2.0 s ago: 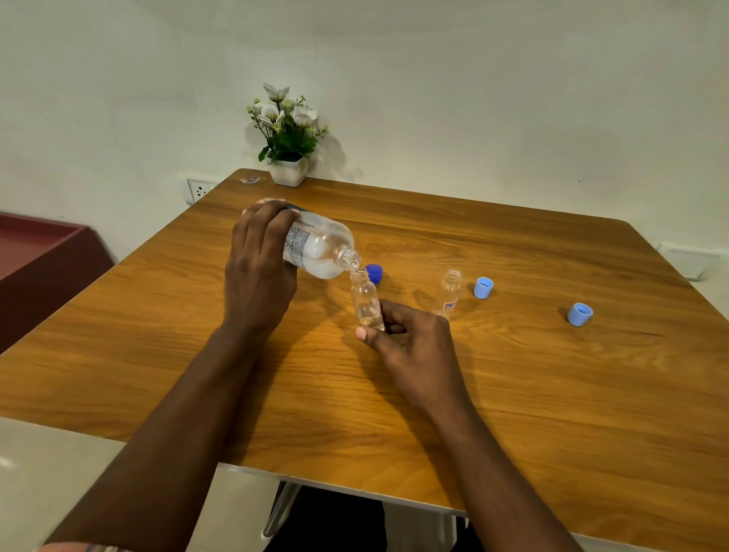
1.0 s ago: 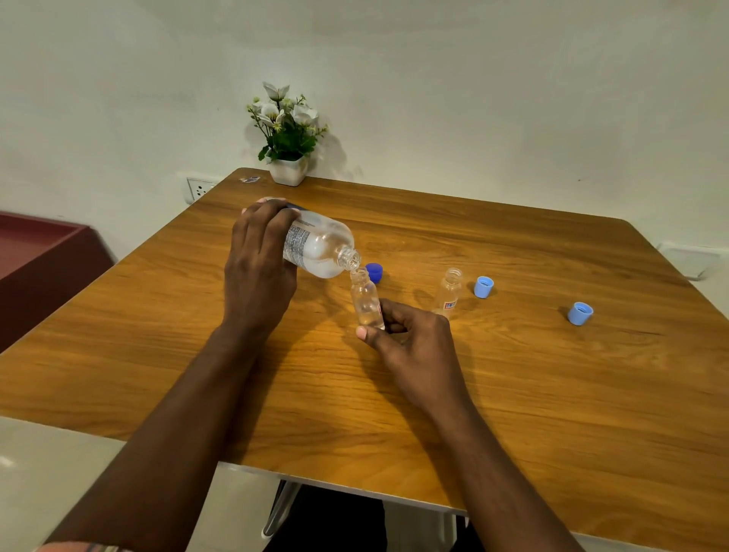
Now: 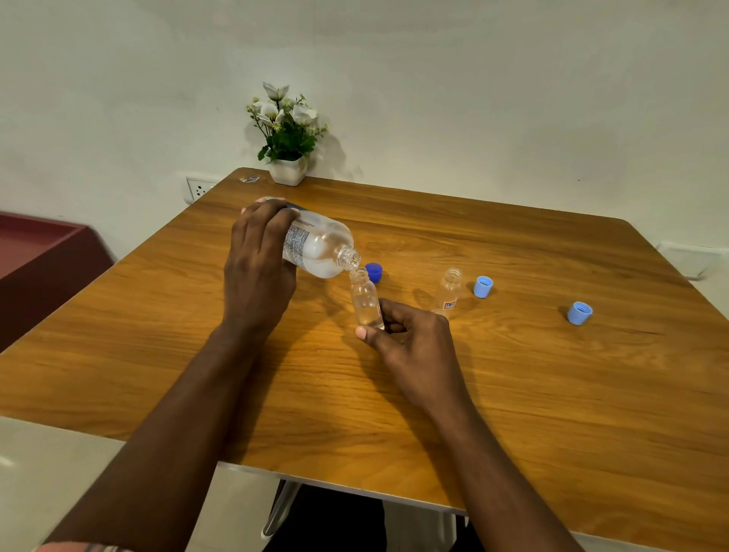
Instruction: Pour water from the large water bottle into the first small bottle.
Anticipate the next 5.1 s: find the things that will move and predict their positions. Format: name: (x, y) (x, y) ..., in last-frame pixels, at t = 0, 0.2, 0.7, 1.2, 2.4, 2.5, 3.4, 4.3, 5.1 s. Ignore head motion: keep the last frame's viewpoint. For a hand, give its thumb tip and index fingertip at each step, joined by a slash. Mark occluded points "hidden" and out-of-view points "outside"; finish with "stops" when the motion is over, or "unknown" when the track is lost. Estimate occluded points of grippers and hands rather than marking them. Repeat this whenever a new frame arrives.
small clear bottle: (366, 300) (365, 301) (366, 301) (365, 301) (366, 300) (366, 300) (369, 299) (380, 299) (385, 284)
left hand: (295, 246)/(292, 212) (294, 248)/(292, 212) (293, 246)/(291, 210) (294, 247)/(292, 211) (294, 247)/(292, 211) (293, 247)/(290, 209) (298, 259)/(297, 216) (330, 277)/(292, 222) (327, 273)/(284, 222)
right hand: (359, 326)/(357, 305) (359, 327)/(359, 301) (360, 327)/(356, 312) (358, 326)/(356, 311) (358, 328)/(357, 307) (359, 327)/(356, 308) (361, 325)/(362, 315) (365, 320)/(375, 294) (374, 298)/(383, 292)

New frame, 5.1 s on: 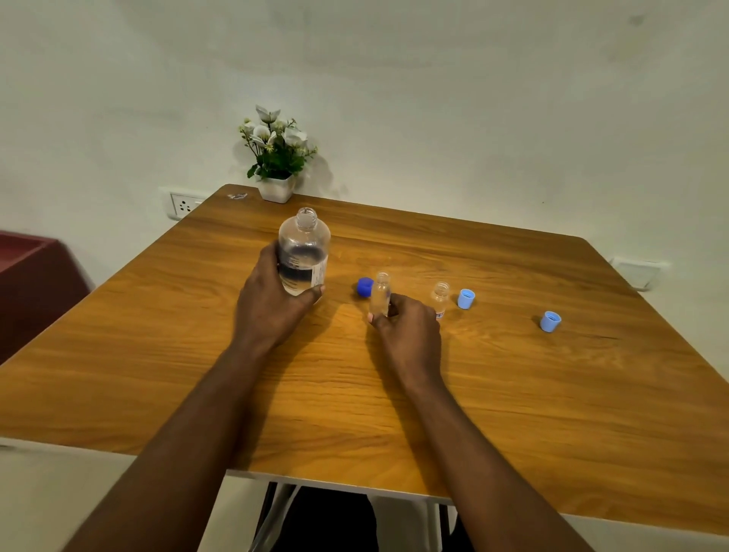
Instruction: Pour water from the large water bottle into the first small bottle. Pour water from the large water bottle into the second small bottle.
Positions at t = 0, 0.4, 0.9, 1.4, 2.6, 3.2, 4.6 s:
small clear bottle with sticker: (439, 303) (439, 303) (439, 303) (433, 309) (362, 314) stops
left hand: (325, 287)/(283, 240) (325, 288)/(283, 241) (325, 287)/(283, 240) (325, 288)/(281, 241) (313, 294)/(291, 242) (310, 288)/(293, 241) (300, 279)/(290, 236)
right hand: (369, 310)/(377, 305) (370, 317)/(382, 317) (434, 323)/(461, 303) (414, 320)/(430, 306) (357, 338)/(358, 315) (349, 340)/(357, 343) (350, 340)/(357, 348)

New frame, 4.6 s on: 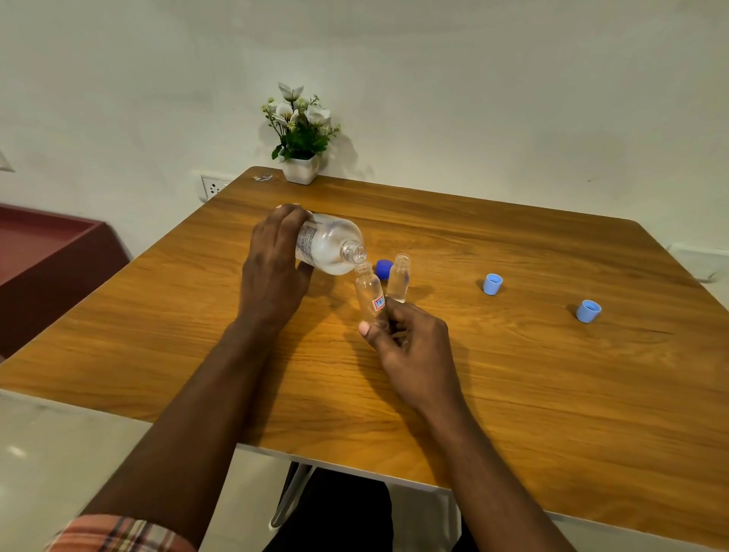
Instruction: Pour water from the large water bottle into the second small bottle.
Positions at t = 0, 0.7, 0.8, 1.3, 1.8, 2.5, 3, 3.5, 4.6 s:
left hand: (316, 259)/(305, 214) (310, 251)/(304, 210) (310, 250)/(303, 209) (309, 246)/(303, 208) stops
right hand: (362, 322)/(369, 330) (360, 322)/(369, 328) (360, 322)/(370, 325) (361, 322)/(370, 327) (362, 322)/(368, 326) (361, 322)/(366, 322) (361, 322)/(363, 313) stops

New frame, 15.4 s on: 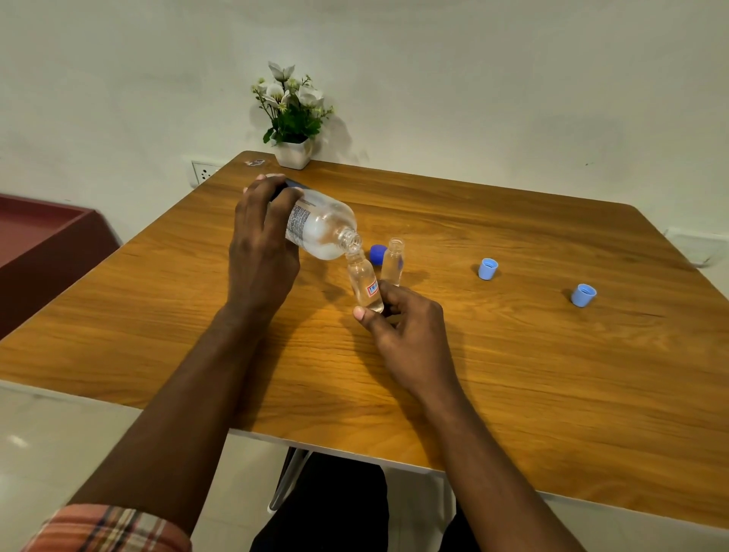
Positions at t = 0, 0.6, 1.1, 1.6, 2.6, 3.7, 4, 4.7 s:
large clear water bottle: (312, 220) (312, 220) (313, 220) (312, 220) (309, 217) (317, 222) (330, 228) (313, 224)
small clear bottle with sticker: (364, 281) (364, 281) (365, 281) (366, 281) (366, 281) (370, 277) (376, 272) (425, 279)
left hand: (300, 228)/(296, 188) (301, 229)/(296, 190) (303, 227)/(296, 188) (301, 227)/(294, 189) (294, 224)/(290, 187) (304, 240)/(297, 192) (331, 255)/(311, 202) (339, 257)/(295, 207)
right hand: (356, 307)/(356, 293) (356, 307)/(356, 294) (355, 307)/(356, 291) (356, 307)/(357, 291) (356, 307)/(356, 293) (360, 302)/(360, 281) (366, 298)/(370, 269) (402, 294)/(414, 278)

